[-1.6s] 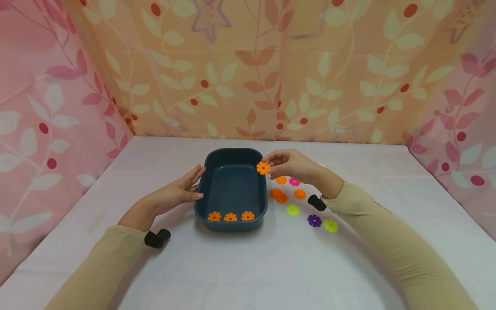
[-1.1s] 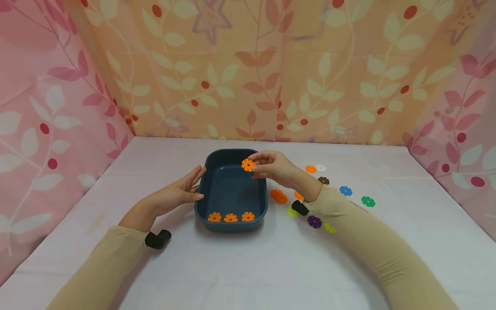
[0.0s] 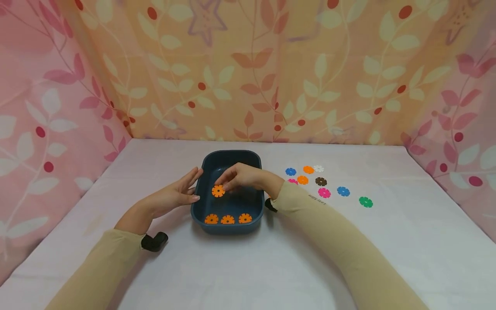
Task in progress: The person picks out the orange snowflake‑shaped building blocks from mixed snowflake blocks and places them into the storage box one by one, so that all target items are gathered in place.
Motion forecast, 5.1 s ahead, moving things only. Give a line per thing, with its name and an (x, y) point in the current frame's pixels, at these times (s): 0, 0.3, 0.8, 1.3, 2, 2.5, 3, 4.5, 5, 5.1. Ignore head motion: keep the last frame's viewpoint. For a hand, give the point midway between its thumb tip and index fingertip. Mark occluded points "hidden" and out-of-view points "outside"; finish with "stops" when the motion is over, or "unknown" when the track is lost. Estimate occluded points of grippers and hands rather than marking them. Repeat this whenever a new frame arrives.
orange snowflake block: (219, 190) (221, 198) (221, 204) (219, 207) (215, 210) stops
right hand: (218, 188) (219, 194) (219, 195) (220, 190) (216, 190) (224, 174) (247, 172) (278, 200) stops

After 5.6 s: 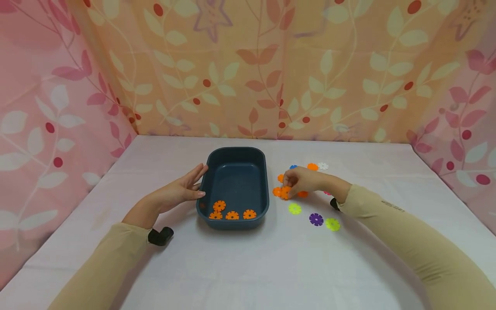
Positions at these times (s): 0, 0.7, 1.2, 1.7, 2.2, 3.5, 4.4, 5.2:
orange snowflake block: (286, 192) (280, 176) (261, 174) (245, 180) (233, 191) (231, 205) stops
right hand: (286, 192) (279, 174) (260, 174) (242, 180) (231, 194) (228, 201) (234, 179) (284, 179)

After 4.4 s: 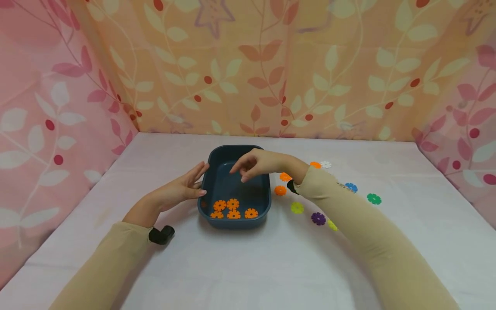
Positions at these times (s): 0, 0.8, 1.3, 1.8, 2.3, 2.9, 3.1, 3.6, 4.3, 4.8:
orange snowflake block: (304, 191) (304, 191) (304, 191) (304, 191) (304, 191) (305, 191) (305, 191) (306, 190) (299, 180) (283, 176)
right hand: (235, 178) (287, 178) (303, 183) (306, 189) (304, 192) (304, 193) (306, 193) (308, 191) (301, 179) (284, 175)

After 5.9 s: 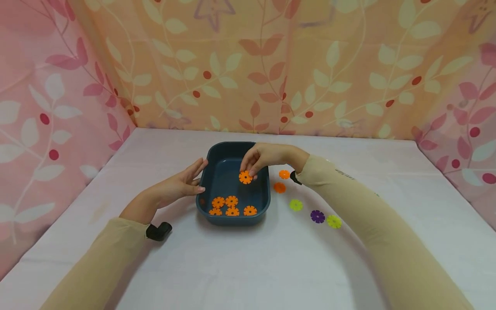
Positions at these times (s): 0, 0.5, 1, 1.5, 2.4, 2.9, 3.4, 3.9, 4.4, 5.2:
orange snowflake block: (246, 177) (245, 190) (247, 195) (247, 199) stops
orange snowflake block: (279, 188) (279, 188) (279, 188) (279, 188) (279, 188) (279, 188) (279, 188) (280, 187) (281, 187) (282, 173)
right hand: (244, 174) (242, 187) (242, 191) (243, 193) (259, 161) (281, 181) (279, 189) (279, 190) (281, 188) (280, 173)

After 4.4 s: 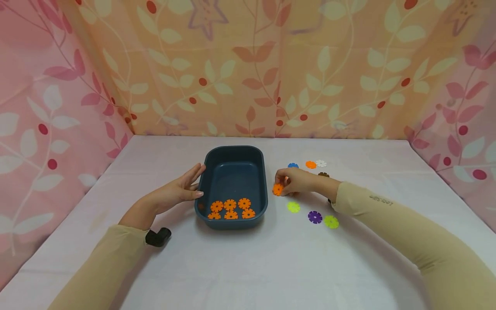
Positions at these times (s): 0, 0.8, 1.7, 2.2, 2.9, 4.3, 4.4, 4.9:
orange snowflake block: (278, 189) (279, 176) (241, 171) (226, 175) (219, 190) (218, 196) stops
right hand: (278, 191) (277, 176) (240, 170) (225, 176) (218, 192) (220, 192) (220, 191) (218, 179)

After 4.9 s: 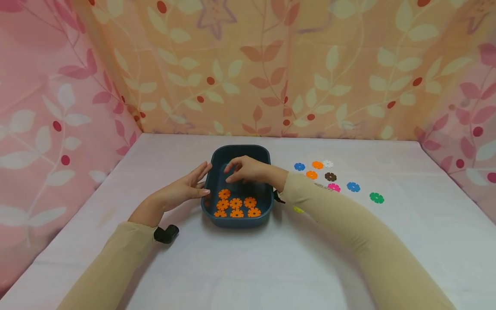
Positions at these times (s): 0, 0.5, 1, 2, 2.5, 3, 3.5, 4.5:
right hand: (224, 178) (239, 168) (268, 161) (303, 161) (318, 157) (322, 158) (318, 162) (319, 164)

